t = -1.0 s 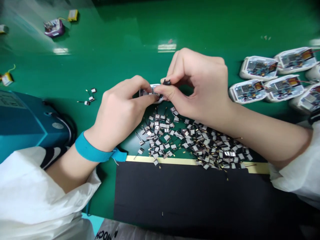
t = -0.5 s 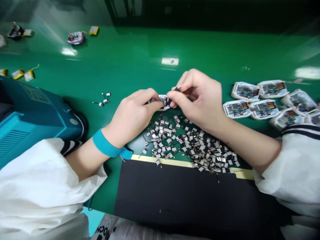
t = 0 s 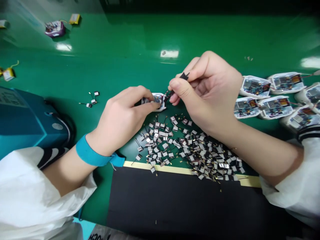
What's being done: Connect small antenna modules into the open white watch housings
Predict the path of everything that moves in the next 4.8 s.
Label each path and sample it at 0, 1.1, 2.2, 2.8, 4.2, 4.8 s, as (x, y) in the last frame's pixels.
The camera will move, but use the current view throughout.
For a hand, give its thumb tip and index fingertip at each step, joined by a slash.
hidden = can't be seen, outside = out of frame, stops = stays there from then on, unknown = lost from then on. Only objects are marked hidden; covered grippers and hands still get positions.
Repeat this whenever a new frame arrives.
open white watch housing: (154, 101) (155, 101) (157, 102) (155, 102) (143, 95) (147, 100)
black plastic pry tool: (176, 87) (176, 87) (171, 93) (166, 97) hidden hidden
left hand: (156, 106)/(159, 109) (154, 107)/(159, 107) (153, 107)/(160, 106) (156, 104)/(155, 109) (147, 109)/(143, 61) (150, 114)/(142, 65)
right hand: (172, 79)/(196, 88) (172, 81)/(196, 89) (165, 90)/(184, 96) (158, 99)/(179, 103) (152, 93)/(153, 93) (147, 85)/(143, 91)

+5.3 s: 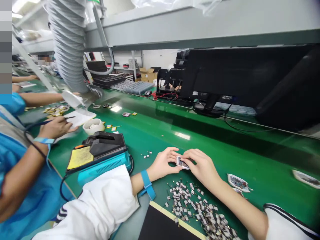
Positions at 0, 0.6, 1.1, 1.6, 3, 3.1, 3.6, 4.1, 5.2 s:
open white watch housing: (183, 162) (183, 162) (180, 160) (180, 159) (170, 132) stops
open white watch housing: (238, 183) (238, 183) (238, 183) (238, 183) (238, 183) (237, 179) (192, 164) (183, 164) (181, 164)
left hand: (182, 171)/(179, 151) (183, 169)/(178, 153) (182, 166)/(176, 152) (181, 165)/(175, 152) (179, 148)/(186, 144) (183, 163)/(192, 166) (176, 176)/(184, 184) (177, 179)/(180, 173) (179, 168)/(181, 167)
right hand: (183, 158)/(182, 160) (181, 157)/(183, 160) (184, 160)/(180, 159) (180, 156)/(181, 158) (248, 195)/(234, 176) (244, 186)/(231, 176) (196, 167)/(189, 163) (185, 172)/(183, 159) (186, 172)/(182, 159)

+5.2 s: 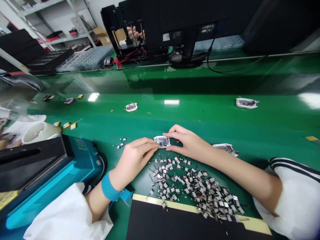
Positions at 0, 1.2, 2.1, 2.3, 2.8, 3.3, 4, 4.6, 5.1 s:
black plastic pry tool: hidden (178, 138) (178, 138) (178, 138) (178, 138) (178, 137) (178, 137) (175, 137) (168, 141)
left hand: (156, 149)/(159, 147) (164, 144)/(168, 144) (166, 146)/(168, 143) (165, 146)/(167, 144) (166, 147)/(167, 144) (166, 148)/(167, 144) (167, 147)/(167, 144) (165, 145)/(166, 147) (163, 145)/(162, 149)
right hand: (167, 149)/(162, 135) (167, 149)/(165, 138) (168, 150)/(166, 137) (168, 150)/(167, 136) (168, 150)/(168, 139) (167, 149)/(166, 137) (168, 149)/(167, 137) (174, 139)/(174, 140) (167, 142)/(169, 147)

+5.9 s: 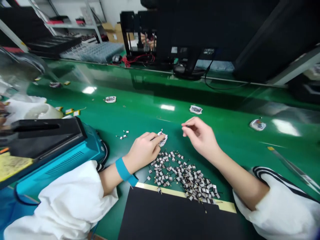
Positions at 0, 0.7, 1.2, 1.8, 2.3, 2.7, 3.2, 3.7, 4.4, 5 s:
open white watch housing: (162, 139) (165, 140) (166, 142) (165, 140) (165, 140) (165, 142) (150, 108) stops
open white watch housing: (196, 109) (196, 109) (196, 109) (196, 109) (196, 109) (196, 109) (179, 107) (175, 134) (175, 135) (173, 137)
left hand: (157, 144)/(165, 136) (165, 147)/(168, 127) (168, 149)/(167, 127) (168, 149)/(165, 129) (168, 148)/(163, 130) (169, 150)/(164, 131) (155, 110)/(150, 101) (161, 157)/(163, 157) (158, 150)/(160, 150) (170, 140)/(170, 140)
right hand: (180, 128)/(182, 130) (170, 140)/(168, 139) (166, 138)/(166, 139) (166, 136)/(166, 138) (166, 136)/(165, 136) (163, 139)/(161, 138) (175, 111)/(177, 103) (174, 141)/(172, 130) (175, 142)/(171, 130) (170, 145)/(168, 134)

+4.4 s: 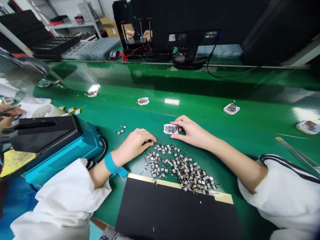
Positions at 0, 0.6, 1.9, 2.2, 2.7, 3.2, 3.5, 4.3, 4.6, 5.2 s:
open white watch housing: (171, 129) (170, 128) (179, 132) (178, 133) (177, 132) (169, 132) (167, 132) (168, 134) (169, 134) (161, 130)
left hand: (154, 144)/(156, 143) (166, 133)/(167, 134) (168, 133)/(170, 134) (169, 133)/(170, 135) (170, 133)/(169, 135) (168, 133)/(168, 135) (166, 133)/(165, 136) (168, 133)/(165, 136) (167, 132)/(168, 134) (156, 135)/(166, 113)
right hand: (171, 135)/(169, 124) (166, 139)/(165, 127) (167, 138)/(167, 129) (167, 139)/(166, 128) (179, 127)/(173, 129) (178, 131)/(181, 131) (173, 130)/(176, 133) (169, 130)/(178, 133) (169, 129)/(180, 133) (168, 131)/(169, 131)

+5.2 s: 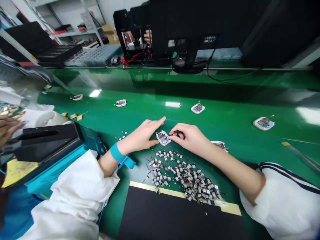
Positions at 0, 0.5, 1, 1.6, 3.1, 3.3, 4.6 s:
open white watch housing: (163, 138) (164, 136) (166, 139) (165, 135) (163, 136) (164, 123) (146, 104)
open white watch housing: (198, 108) (198, 108) (198, 108) (198, 108) (198, 108) (192, 113) (160, 139)
black plastic pry tool: (178, 134) hidden hidden hidden hidden hidden (171, 134)
left hand: (158, 141)/(168, 119) (167, 143)/(168, 122) (168, 146)/(168, 122) (169, 143)/(166, 121) (171, 144)/(166, 123) (167, 127)/(161, 112) (145, 145)/(148, 146)
right hand: (169, 137)/(170, 136) (168, 134)/(168, 133) (164, 134)/(167, 136) (167, 131)/(166, 132) (162, 133)/(165, 133) (172, 118)/(165, 117) (166, 138)/(162, 133)

